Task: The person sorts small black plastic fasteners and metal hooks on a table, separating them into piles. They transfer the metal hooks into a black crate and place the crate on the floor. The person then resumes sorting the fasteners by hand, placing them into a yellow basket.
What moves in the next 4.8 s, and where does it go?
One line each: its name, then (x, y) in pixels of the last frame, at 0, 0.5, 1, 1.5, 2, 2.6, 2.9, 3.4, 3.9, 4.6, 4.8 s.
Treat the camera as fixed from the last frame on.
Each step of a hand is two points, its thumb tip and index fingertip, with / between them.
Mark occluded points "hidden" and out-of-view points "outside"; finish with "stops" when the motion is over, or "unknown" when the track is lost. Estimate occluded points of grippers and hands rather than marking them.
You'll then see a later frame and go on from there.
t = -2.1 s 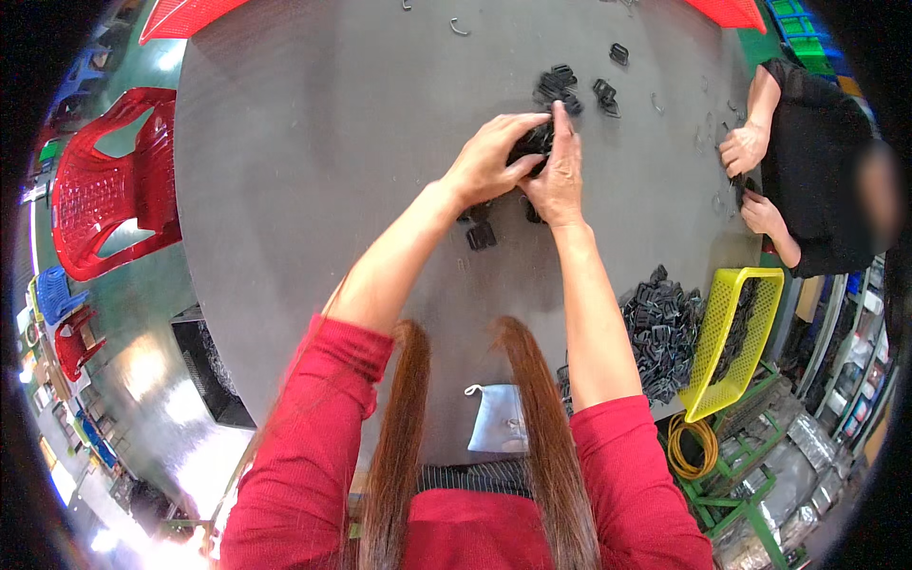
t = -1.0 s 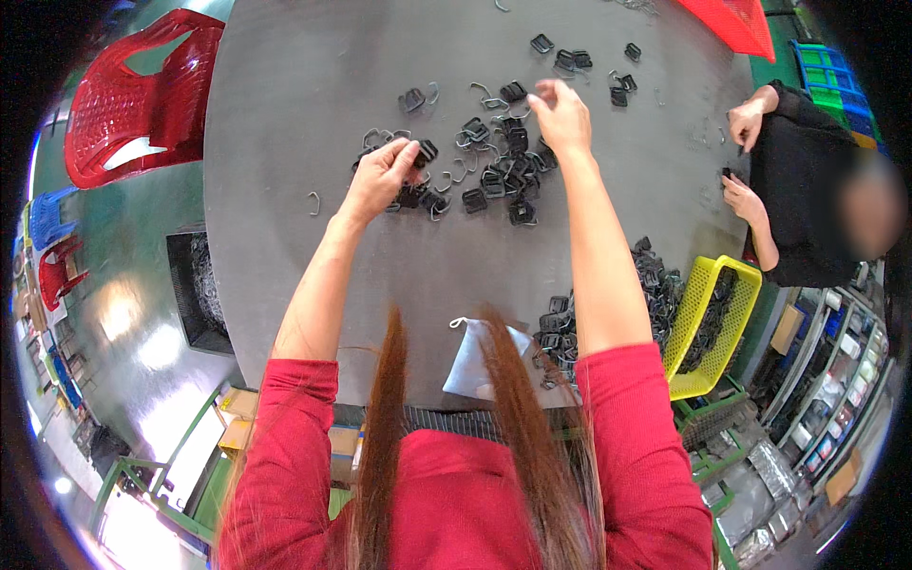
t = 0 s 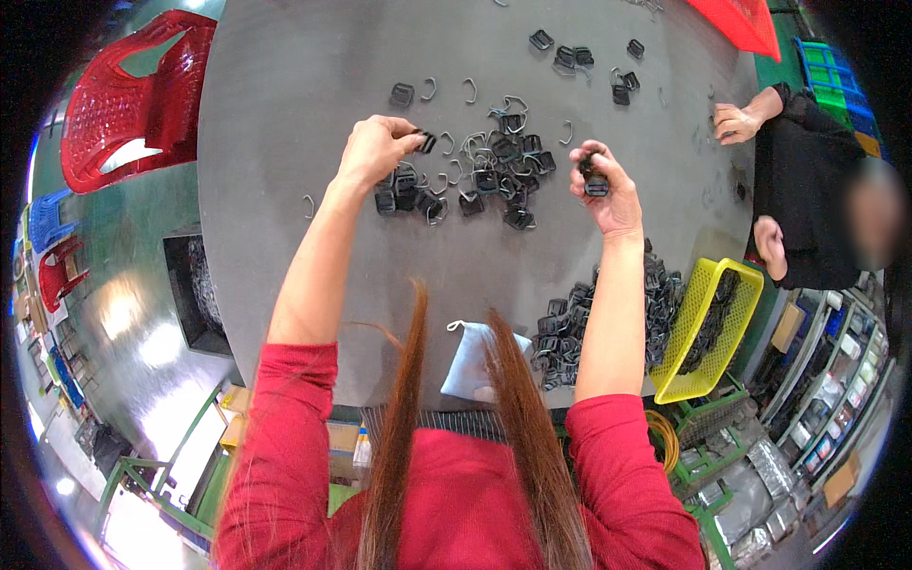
handful of black plastic fasteners: (593, 175) (559, 167) (542, 153) (542, 172) (561, 197) (507, 154) (521, 174) (500, 184) (499, 213) (720, 348) (718, 326)
handful of black plastic fasteners: (422, 142) (395, 142) (366, 142) (499, 116) (419, 136) (319, 174) (337, 178) (369, 186) (405, 196) (720, 335) (724, 309)
left hand: (424, 137)/(421, 129) (404, 77)/(379, 83) (383, 100)/(395, 102) (499, 116)/(488, 109) (428, 138)/(404, 121) (315, 141)/(324, 144) (375, 142)/(358, 144) (367, 165)/(360, 174) (417, 209)/(414, 202) (724, 372)/(744, 357) (643, 276)/(671, 262)
right hand: (594, 151)/(586, 148) (555, 149)/(554, 150) (512, 148)/(521, 149) (530, 175)/(545, 171) (565, 192)/(565, 184) (500, 155)/(505, 156) (502, 172)/(511, 170) (487, 185)/(513, 179) (510, 195)/(504, 177) (735, 352)/(727, 329) (719, 332)/(731, 336)

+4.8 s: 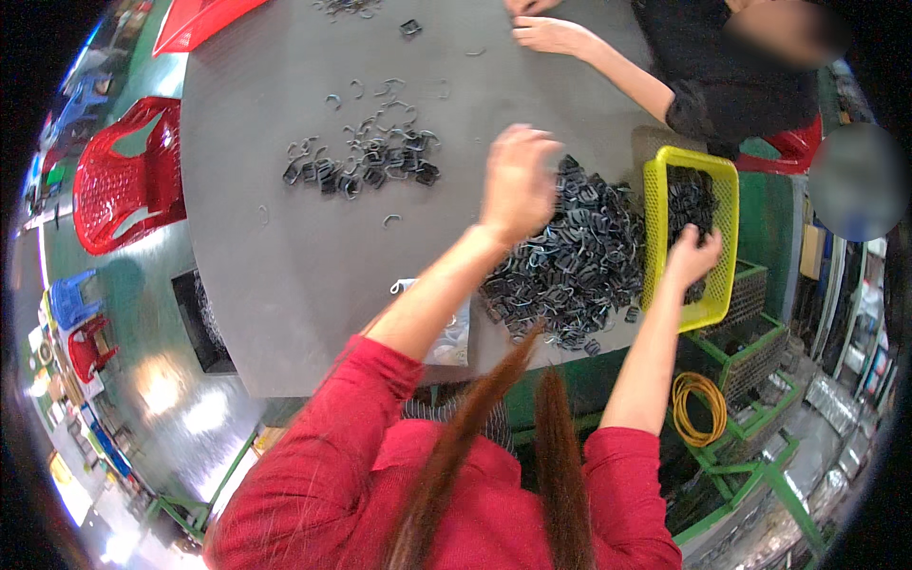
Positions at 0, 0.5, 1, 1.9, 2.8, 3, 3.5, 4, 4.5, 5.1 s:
handful of black plastic fasteners: hidden (381, 153) (396, 163) (443, 171) (399, 164) (361, 170) (307, 160) (313, 185) (348, 178) (365, 188)
handful of black plastic fasteners: hidden (338, 182) (307, 186) (324, 188) (368, 167) (292, 213) (271, 218) (244, 244) (316, 213) (280, 251)
left hand: (543, 176)/(559, 146) (344, 183)/(334, 169) (301, 188)/(298, 179) (321, 191)/(325, 188) (369, 165)/(356, 164) (284, 203)/(295, 192) (273, 205)/(276, 210) (228, 228)/(241, 224) (315, 212)/(302, 213) (271, 224)/(283, 229)
right hand: (693, 226)/(712, 228) (385, 167)/(395, 149) (400, 158)/(400, 147) (448, 166)/(451, 156) (393, 164)/(408, 156) (354, 154)/(354, 150) (296, 158)/(303, 153) (313, 200)/(316, 182) (329, 167)/(342, 168) (351, 167)/(360, 177)

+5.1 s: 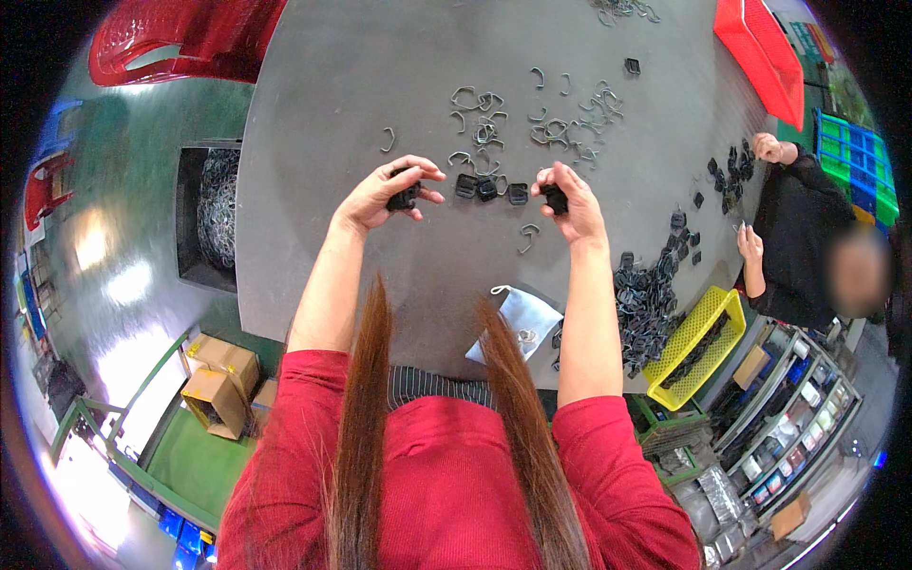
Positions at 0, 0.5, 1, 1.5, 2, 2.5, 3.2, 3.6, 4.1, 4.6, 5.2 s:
pile of silver metal hooks: (534, 123) (534, 123) (534, 123) (534, 123) (534, 123) (534, 123) (534, 123) (534, 123) (534, 123) (483, 122) (477, 121)
handful of black plastic fasteners: (554, 198) (541, 226) (487, 182) (553, 239) (618, 156) (611, 70) (681, 369) (714, 340) hidden hidden hidden
handful of black plastic fasteners: (403, 194) (473, 188) (405, 212) (437, 230) (514, 243) (454, 184) (694, 345) (721, 329) hidden hidden hidden
left hand: (423, 163)/(429, 175) (467, 196)/(456, 180) (422, 209)/(427, 204) (452, 201)/(455, 225) (522, 253)/(515, 238) (464, 173)/(462, 179) (705, 350)/(697, 339) (618, 253)/(626, 227) (399, 123)/(366, 101) (460, 63)/(446, 35) (455, 75)/(440, 48)
right hand: (551, 169)/(546, 179) (544, 203)/(535, 206) (479, 190)/(501, 182) (540, 227)/(545, 231) (622, 125)/(610, 130) (607, 67)/(620, 67) (691, 362)/(693, 356) (699, 333)/(716, 334) (618, 125)/(640, 116) (602, 29)/(624, 22) outside

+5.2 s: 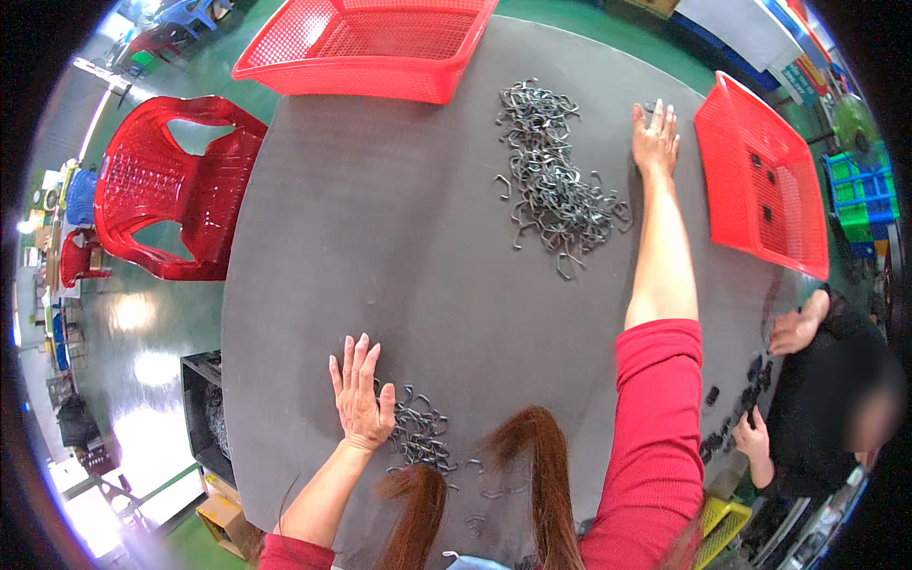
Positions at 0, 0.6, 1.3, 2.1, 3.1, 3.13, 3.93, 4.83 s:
pile of silver metal hooks: (416, 430) (416, 430) (457, 389) (438, 431) (368, 497) (368, 497) (373, 473) (230, 426)
left hand: (390, 383)/(374, 346) (395, 377)/(374, 338) (390, 372)/(369, 334) (396, 366)/(365, 326) (292, 509)/(284, 494) (294, 513)/(285, 498) (399, 520)/(355, 488) (217, 450)/(202, 431)
right hand: (634, 107)/(660, 100) (476, 168)/(463, 152) (507, 269)/(499, 236) (500, 366)/(490, 347) (530, 448)/(556, 425) (501, 455)/(522, 432) (365, 476)/(364, 448) (227, 455)/(220, 443)

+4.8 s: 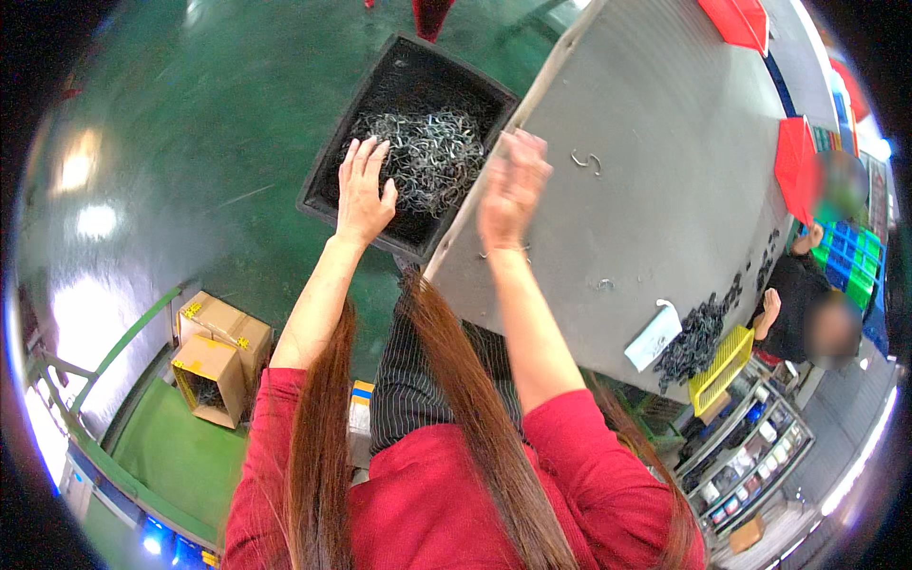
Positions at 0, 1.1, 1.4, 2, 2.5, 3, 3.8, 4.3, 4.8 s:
black crate of silver hooks: (409, 150) (409, 150) (409, 150) (407, 144) (401, 142) (402, 145) (404, 144) (409, 153) (347, 137)
pile of silver metal hooks: (428, 160) (428, 160) (428, 160) (428, 160) (412, 138) (413, 135) (407, 147) (412, 159) (358, 149)
left hand: (392, 183)/(388, 144) (375, 233)/(356, 209) (367, 207)/(348, 183) (336, 154)/(325, 112) (324, 164)/(327, 114) (327, 163)/(329, 114) (338, 144)/(336, 102) (347, 114)/(359, 87) (284, 138)/(293, 124)
right hand: (502, 166)/(512, 144) (499, 170)/(514, 141) (622, 223)/(644, 216) (427, 155)/(461, 136) (397, 145)/(414, 127) (383, 158)/(405, 143) (381, 214)/(398, 229) (379, 241)/(379, 240) (330, 257)/(340, 249)

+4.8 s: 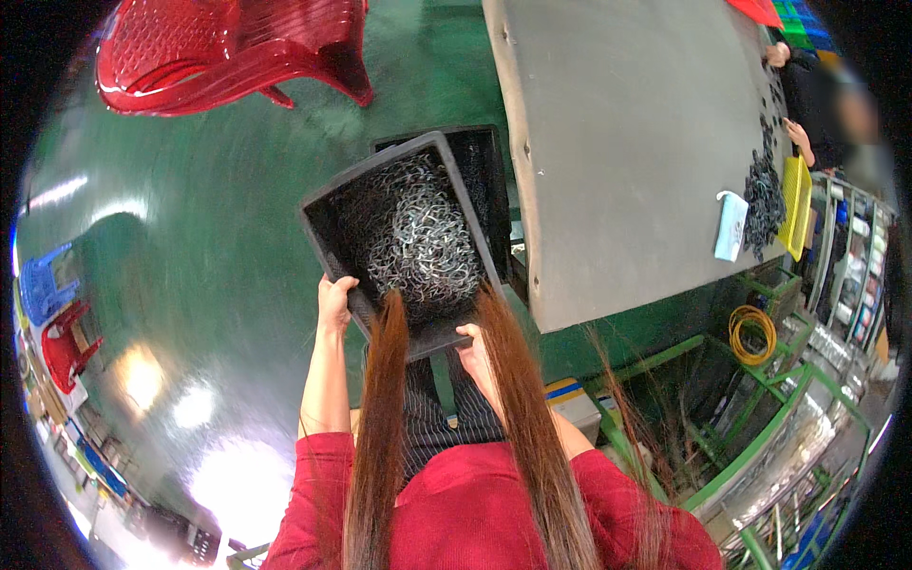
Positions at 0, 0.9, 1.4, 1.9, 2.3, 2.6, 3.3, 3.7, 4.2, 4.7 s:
black crate of silver hooks: (405, 242) (375, 253) (395, 213) (405, 199) (394, 206) stops
black crate of dark hooks on paper: (477, 171) (477, 171) (477, 171) (477, 171) (477, 171) (521, 223) (357, 211) (301, 261) (314, 265) (339, 211)
black crate with a printed sheet: hidden (476, 200) (476, 200) (476, 200) (476, 200) (476, 200) (476, 200) (499, 187) (492, 180) (495, 175)
pile of silver metal hooks: (422, 245) (382, 250) (400, 209) (411, 201) (401, 212) stops
left hand: (355, 279)/(350, 262) (343, 282)/(337, 269) (360, 224)/(359, 213) (367, 206)/(361, 195) (495, 216)/(469, 182) (485, 222)/(478, 191) (318, 281)/(313, 272) (286, 328)/(278, 319) (297, 319)/(290, 314) (314, 259)/(288, 248)
right hand: (463, 339)/(467, 328) (422, 303)/(423, 304) (421, 254)/(424, 256) (421, 248)/(424, 245) (434, 239)/(437, 243) (450, 264)/(450, 252) (509, 247)/(511, 227) (506, 233)/(503, 222) (507, 226)/(507, 217) (517, 218)/(530, 195)

